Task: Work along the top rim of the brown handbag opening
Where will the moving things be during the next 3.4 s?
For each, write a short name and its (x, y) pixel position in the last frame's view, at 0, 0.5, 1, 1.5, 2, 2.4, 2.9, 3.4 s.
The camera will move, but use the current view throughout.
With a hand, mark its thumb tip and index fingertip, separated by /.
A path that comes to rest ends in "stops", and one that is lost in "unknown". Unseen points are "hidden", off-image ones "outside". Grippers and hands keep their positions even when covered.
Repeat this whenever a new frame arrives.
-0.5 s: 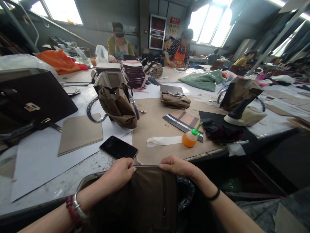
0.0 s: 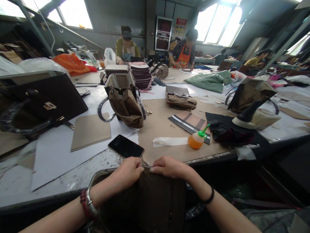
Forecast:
brown handbag with olive zippered lining: (143, 202) (137, 206) (135, 208) (135, 207) (135, 208) (134, 212) (133, 212) (132, 215)
left hand: (139, 167)/(137, 172) (132, 171)/(131, 176) (131, 169)/(125, 175) (134, 179)/(129, 186) (131, 171)/(127, 175) stops
right hand: (151, 170)/(159, 174) (143, 172)/(149, 174) (145, 177)/(145, 177) (149, 174)/(153, 176) (148, 175)/(151, 177) (147, 172)/(151, 176) (146, 170)/(151, 176) (145, 174)/(154, 176)

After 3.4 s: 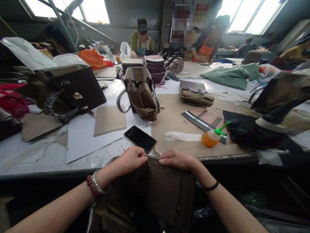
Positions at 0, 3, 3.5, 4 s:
brown handbag with olive zippered lining: (147, 195) hidden outside outside

